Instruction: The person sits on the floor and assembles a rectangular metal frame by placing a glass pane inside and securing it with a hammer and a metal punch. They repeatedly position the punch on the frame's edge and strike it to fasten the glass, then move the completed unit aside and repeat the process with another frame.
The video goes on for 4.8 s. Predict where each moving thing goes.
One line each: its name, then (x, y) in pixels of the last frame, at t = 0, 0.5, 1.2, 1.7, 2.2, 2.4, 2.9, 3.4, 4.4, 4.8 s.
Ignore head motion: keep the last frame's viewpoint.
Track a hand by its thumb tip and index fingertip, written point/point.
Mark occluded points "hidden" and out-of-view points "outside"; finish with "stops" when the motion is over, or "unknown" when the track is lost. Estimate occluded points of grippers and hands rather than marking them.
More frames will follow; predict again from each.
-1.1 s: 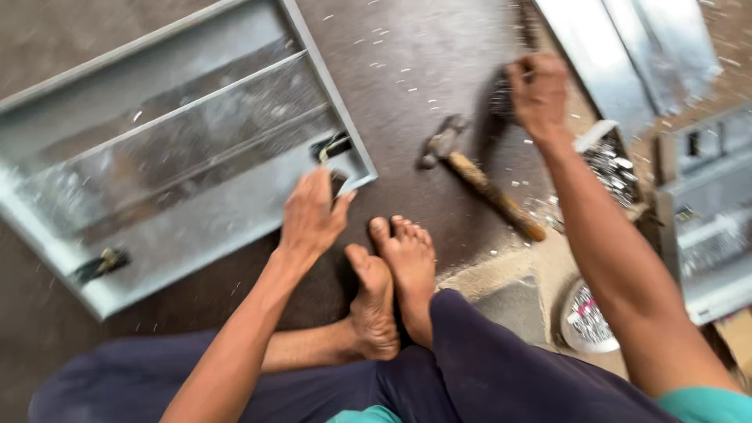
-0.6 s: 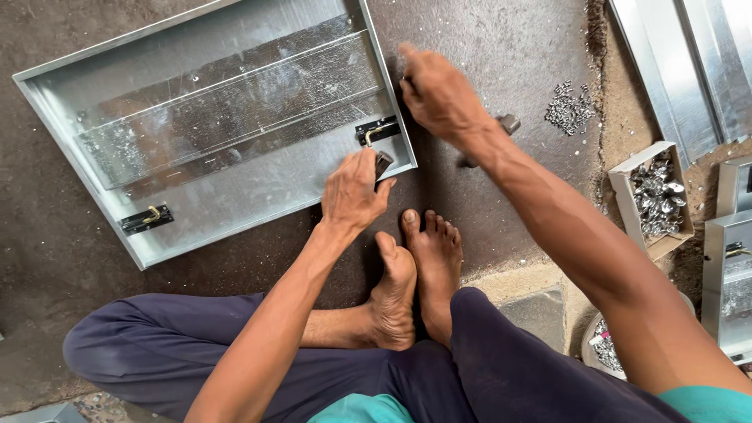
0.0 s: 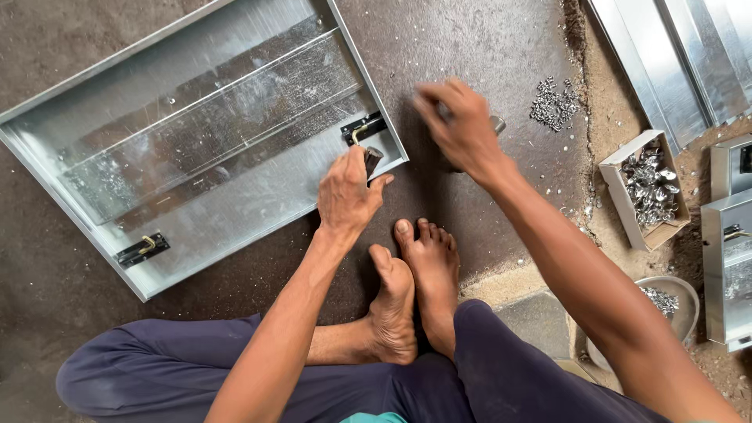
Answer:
rectangular metal frame with two black latches: (206, 137) (196, 146) (232, 125) (232, 125) (232, 125) (232, 125) (232, 125) (232, 125) (210, 99) (283, 115)
ball-peen hammer with wooden handle: (496, 129) (496, 129) (502, 181) (427, 127) (500, 203) (562, 194) (496, 182) (501, 203) (501, 203) (483, 196)
steel punch: (369, 162) (372, 161) (387, 110) (364, 38) (394, 78) (371, 46) (306, 23) (254, 207) (156, 117) (278, 174)
left hand: (389, 178)/(366, 164) (390, 178)/(366, 163) (400, 113)/(363, 96) (378, 52)/(371, 27) (402, 84)/(404, 70) (393, 43)/(385, 24) (317, 25)/(317, 27) (257, 209)/(260, 204) (243, 138)/(187, 137) (326, 180)/(283, 181)
right hand: (418, 106)/(419, 94) (393, 82)/(392, 77) (524, 215)/(549, 202) (453, 187)/(464, 204) (486, 178)/(485, 204) (559, 162)/(543, 186) (502, 229)/(501, 229) (543, 81)/(546, 78) (340, 122)/(335, 112) (474, 198)/(491, 172)

